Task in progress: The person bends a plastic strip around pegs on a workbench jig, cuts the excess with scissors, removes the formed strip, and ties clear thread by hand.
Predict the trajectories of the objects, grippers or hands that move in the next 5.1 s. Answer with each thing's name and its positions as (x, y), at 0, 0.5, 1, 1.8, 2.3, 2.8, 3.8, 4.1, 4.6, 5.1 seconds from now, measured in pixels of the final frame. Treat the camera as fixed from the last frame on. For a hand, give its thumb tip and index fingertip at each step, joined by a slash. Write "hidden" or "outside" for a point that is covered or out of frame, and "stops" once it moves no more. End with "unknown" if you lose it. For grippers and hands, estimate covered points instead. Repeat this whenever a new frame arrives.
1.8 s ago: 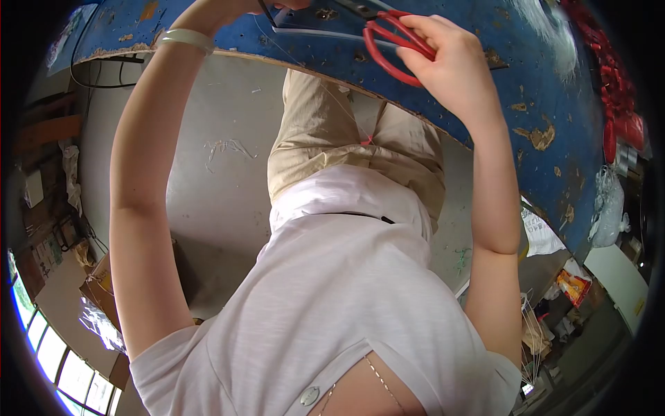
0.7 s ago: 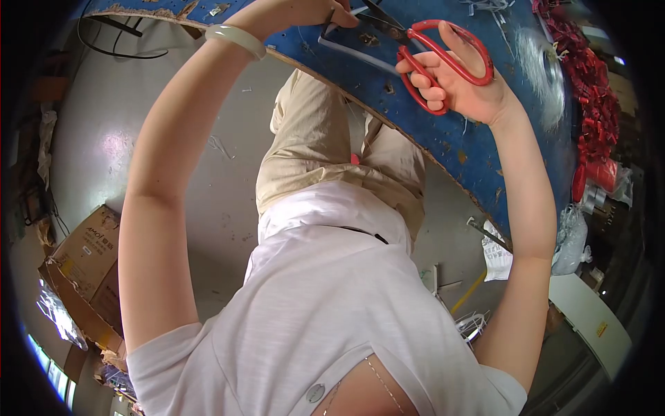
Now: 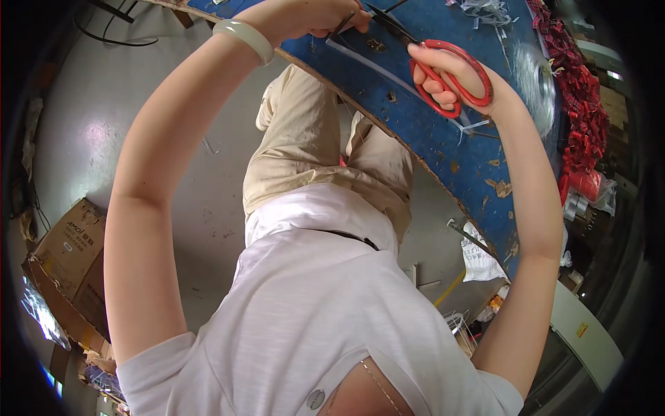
red-handled scissors: (433, 60) (431, 66) (426, 63) (417, 51) (444, 26) outside outside stops
tied bundle of clear plastic strands: (400, 82) (402, 85) (399, 81) (399, 83) (416, 103) (425, 107) (442, 117) (459, 123) (506, 166) (493, 163)
left hand: (366, 24)/(354, 34) (368, 24)/(357, 35) (366, 16)/(357, 30) (369, 17)/(360, 35) (371, 20)/(356, 38) (371, 17)/(356, 33) outside/(338, 19) (342, 10)/(348, 37) (441, 58)/(439, 92) (430, 62)/(425, 94)
right hand: (410, 51)/(425, 82) (401, 45)/(440, 87) (399, 44)/(440, 85) (386, 27)/(429, 73) (413, 7)/(447, 41) outside (380, 14)/(383, 14) outside outside outside

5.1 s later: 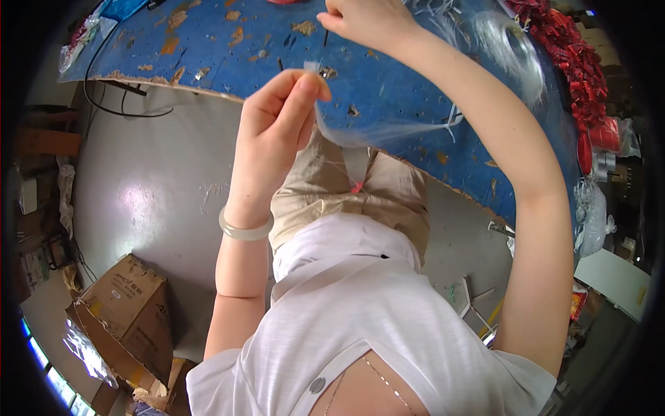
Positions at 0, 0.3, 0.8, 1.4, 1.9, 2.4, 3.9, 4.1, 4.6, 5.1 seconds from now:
tied bundle of clear plastic strands: (421, 129) (407, 122) (392, 116) (440, 136) (557, 140) (592, 136) hidden hidden hidden hidden
single clear thread: hidden hidden hidden hidden hidden hidden hidden hidden (391, 134) (387, 88)
left hand: (312, 74)/(329, 99) (297, 74)/(316, 97) (298, 71)/(314, 89) (302, 136)/(317, 173) (406, 197)/(397, 187) (142, 221)/(157, 234) (448, 71)/(427, 101) (437, 94)/(412, 124) (288, 144)/(266, 135) (344, 80)/(359, 106)
right hand: (330, 14)/(343, 15) (325, 10)/(337, 12) outside (450, 146)/(414, 140) (613, 133)/(598, 122) (629, 132)/(618, 126) (504, 114)/(523, 49) (439, 145)/(422, 118) (449, 144)/(449, 142) (415, 78)/(416, 77)

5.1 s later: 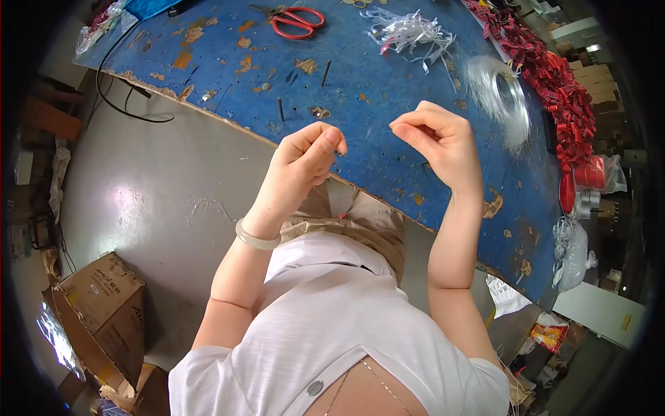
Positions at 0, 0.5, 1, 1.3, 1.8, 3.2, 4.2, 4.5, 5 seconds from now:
single clear thread: (369, 137) (407, 153) (509, 259) (558, 341) (556, 317) (330, 50) (336, 122) (333, 124) (330, 124)
right hand: (395, 129)/(397, 128) (425, 152)/(428, 148) (624, 281)/(631, 251) unknown

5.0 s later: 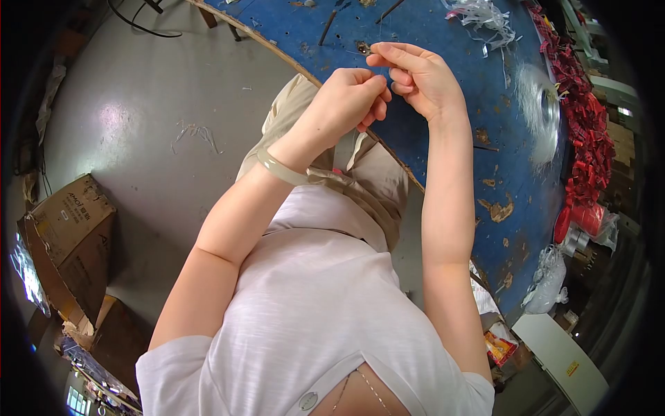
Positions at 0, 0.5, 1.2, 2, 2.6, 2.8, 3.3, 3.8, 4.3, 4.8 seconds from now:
single clear thread: (381, 64) (378, 55) (375, 53) (386, 46) (387, 47) (390, 47) (394, 50) stops
left hand: (386, 76)/(387, 98) (368, 56)/(366, 45) (375, 52)/(371, 53) (385, 27)/(387, 41) (381, 28)/(382, 41) (387, 27)/(390, 38) (393, 49)/(391, 49) (392, 49)/(390, 49) (387, 46)/(386, 46) (398, 7)/(396, 7)
right hand: (384, 45)/(375, 48) (388, 49)/(380, 49) (385, 58)/(378, 56) (386, 56)/(388, 56) (398, 50)/(393, 48) (395, 51)/(389, 50) (396, 54)/(391, 52) (399, 54)/(393, 53) (395, 54)/(393, 52) (398, 57)/(401, 60)

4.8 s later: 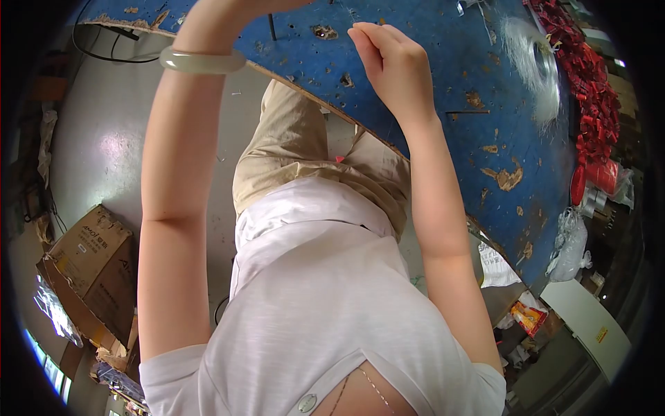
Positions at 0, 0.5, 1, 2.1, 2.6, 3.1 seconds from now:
single clear thread: (348, 23) (338, 14) (339, 17) (349, 15) (354, 17) (354, 18)
left hand: outside outside (350, 19)/(347, 25) (330, 8)/(335, 8) (345, 17)/(343, 4) (346, 16)/(343, 5)
right hand: (354, 32)/(359, 34) (357, 21)/(358, 6) (356, 32)/(343, 11) (353, 21)/(354, 24) stops

